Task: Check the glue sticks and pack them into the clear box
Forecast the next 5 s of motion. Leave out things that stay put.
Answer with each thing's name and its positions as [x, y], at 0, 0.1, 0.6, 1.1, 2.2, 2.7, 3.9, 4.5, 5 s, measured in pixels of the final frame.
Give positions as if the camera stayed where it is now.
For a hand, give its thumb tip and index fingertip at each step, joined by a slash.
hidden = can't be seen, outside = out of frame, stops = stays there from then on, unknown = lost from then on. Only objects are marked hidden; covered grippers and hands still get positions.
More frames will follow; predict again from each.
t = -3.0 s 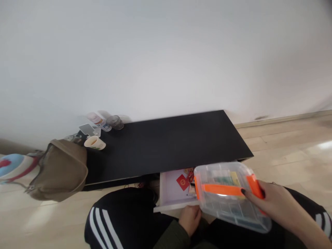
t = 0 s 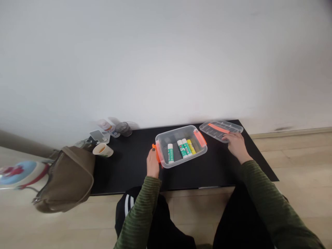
clear plastic box with orange latches: [181, 147] [180, 147] [182, 147] [188, 148] [174, 144] stops
green and white glue stick: [171, 153] [171, 153] [171, 153] [171, 153] [171, 153] [171, 153] [171, 153] [174, 149] [198, 167]
green and white glue stick: [182, 149] [182, 149] [182, 149] [182, 143] [198, 173] [210, 154] hidden [210, 150] [210, 150]
green and white glue stick: [187, 147] [187, 147] [187, 147] [185, 141] [198, 166] [212, 152] hidden [213, 147] [213, 147]
yellow glue stick: [191, 147] [191, 147] [191, 147] [191, 147] [191, 147] [191, 147] [191, 147] [173, 145] [195, 159]
left hand: [156, 148]/[160, 154] [157, 149]/[160, 155] [161, 151]/[164, 152] [168, 154]/[167, 152] [193, 165]/[192, 163] [201, 166]/[198, 160] [204, 174]/[206, 172] [194, 164]/[196, 158] [187, 158]/[195, 158]
right hand: [231, 143]/[223, 141] [232, 147]/[226, 144] [193, 144]/[191, 141] [183, 151]/[184, 144] [199, 170]/[196, 164] [210, 158]/[214, 153] [193, 141]/[191, 137] [180, 150]/[180, 146] [203, 166]/[199, 158]

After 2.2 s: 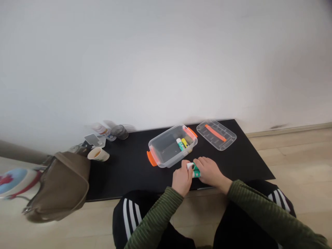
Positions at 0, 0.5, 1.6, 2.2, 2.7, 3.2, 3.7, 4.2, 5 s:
green and white glue stick: [181, 145] [181, 145] [181, 145] [175, 150] [199, 167] [215, 161] [204, 151] [200, 153] [202, 158]
green and white glue stick: [197, 174] [208, 155] hidden [207, 151] stops
green and white glue stick: [196, 167] [210, 152] hidden [210, 147] stops
yellow glue stick: [185, 143] [185, 143] [185, 143] [170, 147] [193, 160] [216, 155] [205, 146] [202, 149] [203, 153]
white glue cap: hidden hidden hidden hidden [189, 167] [188, 165] hidden hidden [188, 159]
yellow glue cap: hidden hidden hidden hidden [191, 158] [185, 159] [194, 159] [194, 158] [191, 156]
left hand: [191, 166]/[190, 164] [199, 166]/[196, 161] [202, 175]/[204, 172] [192, 165]/[193, 159] [185, 159]/[193, 159] [187, 160]/[187, 162] [193, 163]/[192, 155] [194, 163]/[193, 152] [191, 164]/[188, 152]
right hand: [197, 171]/[194, 165] [208, 158]/[212, 153] [190, 142]/[189, 138] [178, 152]/[177, 147] [201, 167]/[197, 159] [215, 165]/[215, 157] [203, 153]/[207, 146] [202, 155]/[204, 147] [202, 161]/[199, 154]

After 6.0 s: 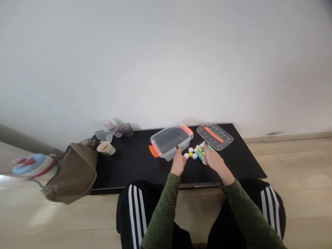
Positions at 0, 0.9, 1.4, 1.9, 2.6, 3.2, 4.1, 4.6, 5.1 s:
green and white glue stick: [210, 147] [209, 148] [209, 147] [209, 147] [198, 157] [196, 157] [196, 160] [190, 163] [184, 158]
left hand: [178, 147]/[183, 165] [188, 159]/[187, 153] [187, 159]/[187, 154] [187, 156]/[187, 152] [186, 151]/[188, 151] [189, 154]/[189, 152] [189, 155]/[190, 152] [192, 161]/[190, 159] [187, 160]/[183, 154]
right hand: [203, 147]/[206, 164] [213, 151]/[213, 150] [212, 151]/[213, 150] [213, 150]/[213, 148] [203, 161]/[200, 156] [203, 161]/[199, 157] [200, 162]/[197, 161] [193, 168]/[190, 167] [208, 158]/[204, 157]

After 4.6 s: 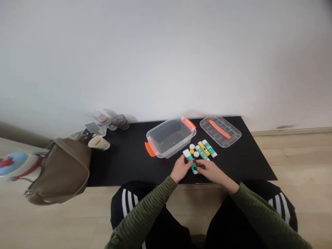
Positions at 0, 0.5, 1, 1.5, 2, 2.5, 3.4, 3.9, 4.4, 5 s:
green and white glue stick: [210, 149] [210, 149] [210, 148] [209, 148] [211, 147] [201, 153] [200, 156] [199, 158] [196, 159] [186, 153]
green and white glue stick: [191, 163] [185, 156] [183, 153] [181, 150] stops
white glue cap: [187, 154] [185, 149] [183, 147] [181, 146] stops
white glue cap: [196, 154] [196, 154] [196, 154] [196, 155] [190, 149] [188, 147] [190, 150] [190, 152] [190, 149] [187, 145]
left hand: [194, 160]/[192, 156] [188, 157]/[184, 149] [187, 152]/[188, 150] [197, 159]/[197, 154] [192, 152]/[190, 148] [186, 148]/[187, 147] [189, 151]/[188, 147] [189, 153]/[190, 148] [195, 158]/[192, 151] [188, 155]/[186, 148]
right hand: [195, 168]/[191, 166] [212, 157]/[208, 155] [215, 154]/[212, 149] [213, 152]/[212, 148] [215, 153]/[215, 151] [206, 160]/[204, 156] [205, 163]/[202, 157] [204, 164]/[202, 158] [201, 163]/[197, 163] [205, 160]/[202, 157]

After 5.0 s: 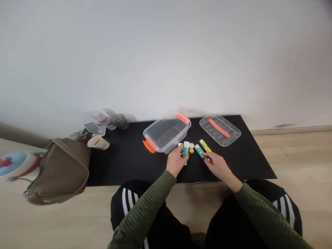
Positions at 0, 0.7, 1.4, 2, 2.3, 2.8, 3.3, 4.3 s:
green and white glue stick: [200, 152] [201, 153] [201, 155] [204, 155] stops
green and white glue stick: [186, 152] [186, 150] [186, 155] [187, 160] stops
white glue cap: [191, 145] [191, 145] [191, 147] [191, 149] [189, 149] [192, 152] [193, 153] [195, 148]
left hand: [188, 155]/[186, 147] [186, 152]/[186, 151] [193, 149]/[195, 147] [188, 148]/[190, 145] [186, 147]/[188, 145] [189, 150]/[190, 146] [190, 152]/[191, 147] [192, 149]/[194, 144]

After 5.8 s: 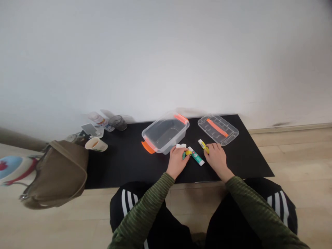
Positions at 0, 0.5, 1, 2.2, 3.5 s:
green and white glue stick: [178, 147] hidden hidden [179, 155] hidden
yellow glue stick: [204, 147] [201, 145] [197, 152] [191, 159] [159, 146]
yellow glue cap: [188, 152] [185, 147] [187, 148] [187, 154] [155, 142]
left hand: [189, 155]/[190, 152] [184, 147]/[185, 145] [185, 148]/[186, 145] [183, 153]/[185, 146] [151, 138]/[147, 129]
right hand: [206, 150]/[207, 147] [205, 151]/[203, 147] [203, 157]/[199, 152] [195, 166]/[192, 160] [161, 141]/[160, 138]

